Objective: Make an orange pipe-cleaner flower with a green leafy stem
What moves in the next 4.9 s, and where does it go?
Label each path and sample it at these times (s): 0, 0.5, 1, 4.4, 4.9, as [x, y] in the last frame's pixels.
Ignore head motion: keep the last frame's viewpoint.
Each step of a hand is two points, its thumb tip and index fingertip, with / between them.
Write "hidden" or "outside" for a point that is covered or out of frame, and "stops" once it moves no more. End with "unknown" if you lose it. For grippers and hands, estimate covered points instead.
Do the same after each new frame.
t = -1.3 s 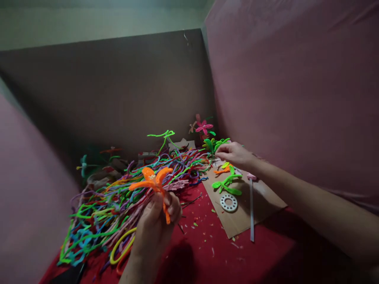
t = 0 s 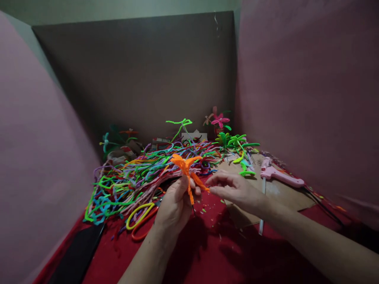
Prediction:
orange pipe-cleaner flower: [185, 166] [184, 168] [195, 168] [165, 162] [165, 163]
orange pipe-cleaner petal: [198, 181] [215, 168] [219, 176] [187, 167] [188, 168]
left hand: [187, 175]/[194, 187] [191, 177]/[194, 184] [197, 178]/[204, 191] [165, 172]/[175, 182] [166, 172]/[175, 183]
right hand: [212, 194]/[207, 191] [208, 180]/[210, 179] [209, 179]/[210, 187] unknown

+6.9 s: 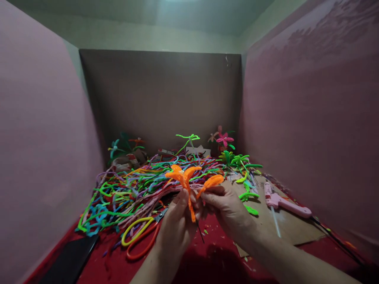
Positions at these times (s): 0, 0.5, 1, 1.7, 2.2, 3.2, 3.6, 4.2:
orange pipe-cleaner flower: [184, 177] [192, 178] [194, 179] [196, 182] [202, 190] [206, 187] stops
left hand: [187, 189]/[195, 201] [194, 191]/[200, 200] [196, 194]/[200, 204] [198, 198]/[204, 207] [200, 201]/[206, 226] [206, 201]/[209, 201] [204, 205]/[209, 204] [206, 201]/[203, 184]
right hand: [201, 196]/[200, 203] [205, 193]/[203, 199] [201, 191]/[199, 197] [198, 197]/[194, 195] [203, 205]/[202, 214] [211, 197]/[208, 203] [215, 197]/[209, 201] [214, 200]/[208, 201]

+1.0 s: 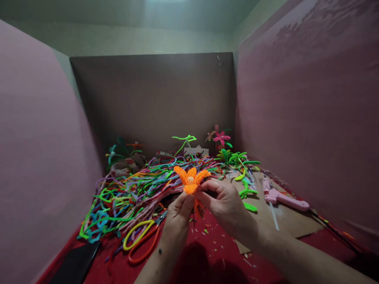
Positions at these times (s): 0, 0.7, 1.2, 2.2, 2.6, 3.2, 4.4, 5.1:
orange pipe-cleaner flower: [191, 181] [191, 184] [198, 191] [202, 188] [206, 191] [203, 189] [205, 186] [203, 189]
left hand: [193, 196]/[198, 205] [194, 199]/[201, 208] [196, 203]/[203, 227] [203, 202]/[206, 202] [202, 206]/[206, 205] [203, 202]/[200, 185] [205, 202]/[207, 205] [202, 201]/[204, 211]
right hand: [197, 192]/[196, 199] [194, 199]/[190, 197] [199, 206]/[199, 215] [207, 198]/[204, 204] [210, 198]/[205, 202] [209, 201]/[204, 202] [206, 201]/[203, 195] [207, 200]/[202, 197]

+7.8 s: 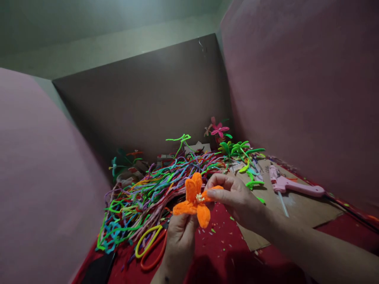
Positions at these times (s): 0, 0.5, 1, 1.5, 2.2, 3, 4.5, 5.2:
orange pipe-cleaner flower: [198, 200] [210, 203] [218, 209] [222, 212] [190, 190] [178, 184] [175, 186] [179, 185]
white plastic spool with holes: [254, 208] [254, 208] [254, 208] [254, 208] [254, 208] [246, 211] [203, 205] hidden
left hand: [200, 212]/[202, 219] [206, 218]/[206, 234] [210, 223]/[213, 234] [213, 225]/[221, 219] [194, 207]/[194, 215] [185, 195]/[190, 197] [182, 195]/[181, 192] [187, 196]/[190, 196]
right hand: [208, 191]/[210, 193] [212, 194]/[210, 188] [207, 188]/[210, 194] [207, 193]/[208, 195] [223, 160]/[217, 166] [256, 213]/[241, 208] [217, 214]/[199, 200] [211, 197]/[213, 205]

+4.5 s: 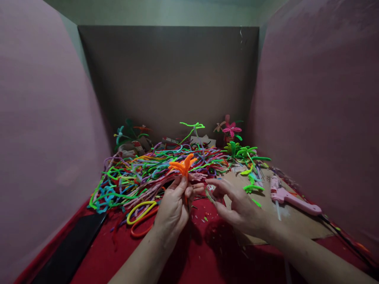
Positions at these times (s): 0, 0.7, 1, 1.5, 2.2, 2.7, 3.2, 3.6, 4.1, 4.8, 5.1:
orange pipe-cleaner flower: [184, 166] [190, 167] [200, 171] [205, 174] [207, 175] [212, 180] [214, 180] [217, 184] [216, 180] [215, 176] [212, 176]
left hand: [190, 177]/[188, 174] [197, 179]/[197, 180] [202, 183]/[202, 190] [205, 188]/[206, 191] [200, 193]/[202, 201] [204, 194]/[207, 205] [205, 194]/[210, 206] [207, 197]/[207, 215] [213, 198]/[210, 204] [205, 196]/[210, 189] [205, 191]/[205, 188]
right hand: [219, 203]/[205, 185] [219, 186]/[219, 193] [206, 186]/[205, 192] [203, 186]/[197, 184] [208, 193]/[204, 185] [214, 194]/[206, 189] [212, 196]/[211, 192] [215, 199]/[210, 193] [215, 193]/[210, 191] [213, 186]/[209, 189] [211, 186]/[208, 190]

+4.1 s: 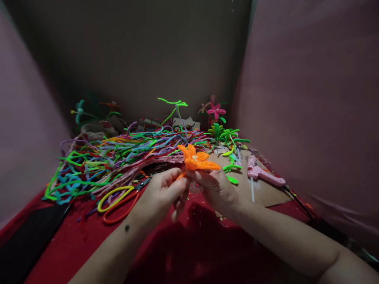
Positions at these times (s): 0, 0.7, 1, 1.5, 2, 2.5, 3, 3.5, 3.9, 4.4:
orange pipe-cleaner flower: [195, 160] [194, 156] [191, 156] [194, 156] [191, 159] [188, 158] [191, 163] [190, 156] [190, 154] [192, 158]
left hand: [190, 178]/[188, 185] [183, 178]/[189, 170] [183, 173]/[184, 169] [185, 172]/[186, 171] [184, 178]/[188, 174] [186, 171]/[186, 175] [187, 173]/[190, 189] [187, 174]/[187, 177] [186, 170]/[188, 174] [190, 173]/[194, 185]
right hand: [192, 174]/[187, 171] [191, 166]/[187, 170] [189, 166]/[185, 171] [194, 169]/[186, 163] [192, 170]/[187, 164] [191, 170]/[186, 179] [195, 174]/[191, 174] [196, 168]/[188, 175] [194, 167]/[186, 166] [197, 172]/[191, 168]

